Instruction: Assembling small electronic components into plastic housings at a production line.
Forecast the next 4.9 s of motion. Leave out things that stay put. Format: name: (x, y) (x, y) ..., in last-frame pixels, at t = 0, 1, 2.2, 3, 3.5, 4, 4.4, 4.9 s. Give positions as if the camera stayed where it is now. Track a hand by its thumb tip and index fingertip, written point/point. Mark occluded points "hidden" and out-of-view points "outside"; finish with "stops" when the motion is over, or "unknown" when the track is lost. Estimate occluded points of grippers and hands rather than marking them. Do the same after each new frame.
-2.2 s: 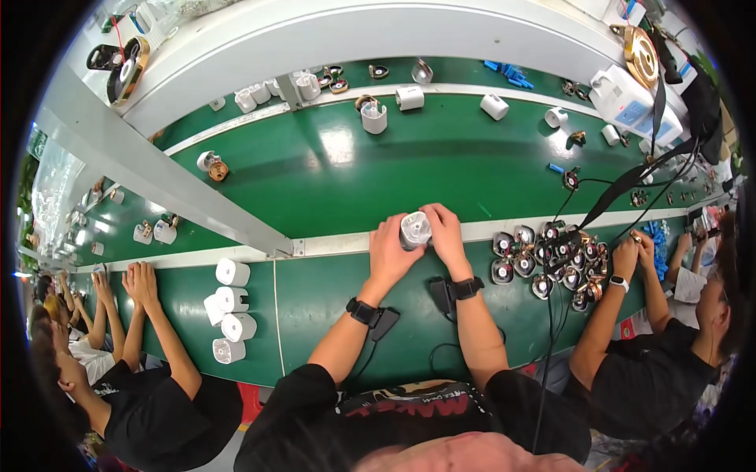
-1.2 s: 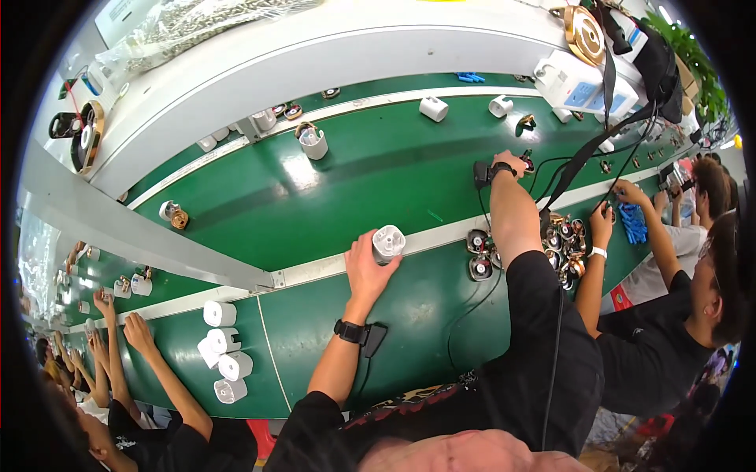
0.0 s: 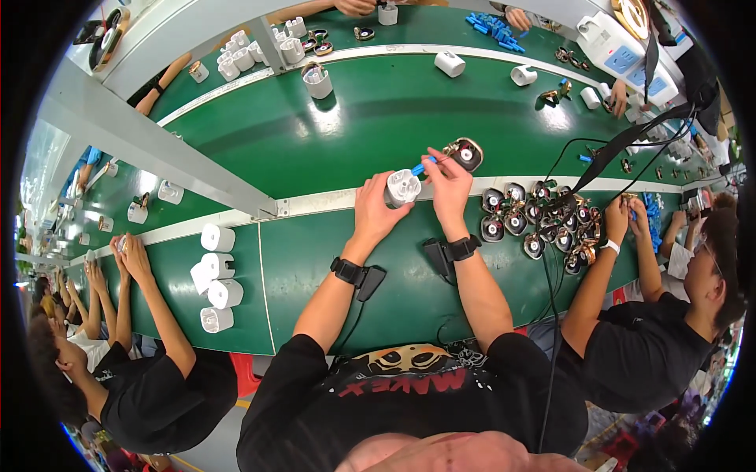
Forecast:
white plastic housing: (402, 188) (404, 190) (354, 151) (311, 163) stops
gold speaker assembly with blue battery: (463, 155) (437, 182) (388, 152) (339, 165) stops
left hand: (410, 205)/(396, 173) (412, 208)/(401, 176) (370, 167)/(351, 144) (503, 438)/(533, 438) outside outside outside (367, 181)/(375, 185)
right hand: (428, 159)/(428, 147) (415, 181)/(411, 169) (394, 198)/(392, 187) (406, 192)/(401, 193) stops

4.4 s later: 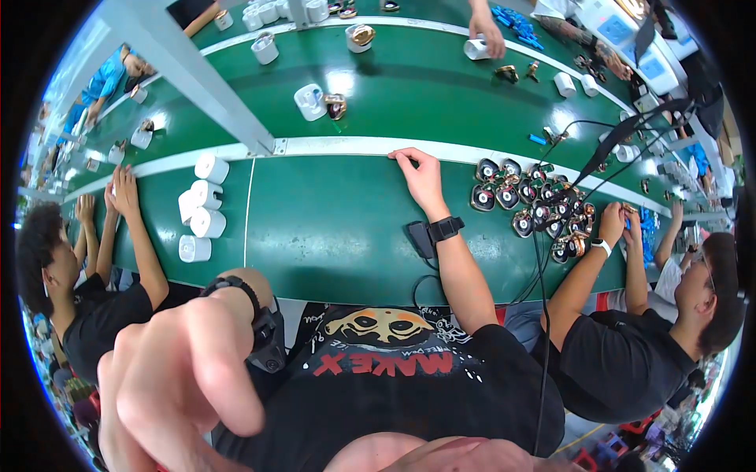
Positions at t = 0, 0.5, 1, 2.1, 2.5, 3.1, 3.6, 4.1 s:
gold speaker assembly with blue battery: (550, 137) (550, 137) (550, 137) (528, 131) (519, 128) (497, 117) (447, 132) (454, 115)
white plastic housing: (208, 222) (208, 222) (208, 222) (208, 222) (208, 222) (208, 222) (212, 220) (352, 165)
left hand: (177, 453)/(169, 460) (363, 134)/(370, 139) (385, 153)/(390, 154) (398, 155)/(403, 156) (400, 153)/(405, 153) (330, 168)/(334, 160) (221, 226)/(200, 210) (351, 184)/(335, 153)
right hand: (398, 154)/(392, 155) (399, 151)/(393, 152) (398, 157)/(395, 155) (512, 126)/(524, 140) (514, 129)/(514, 140) (504, 108)/(498, 104) (460, 130)/(449, 123) (432, 119)/(428, 110)

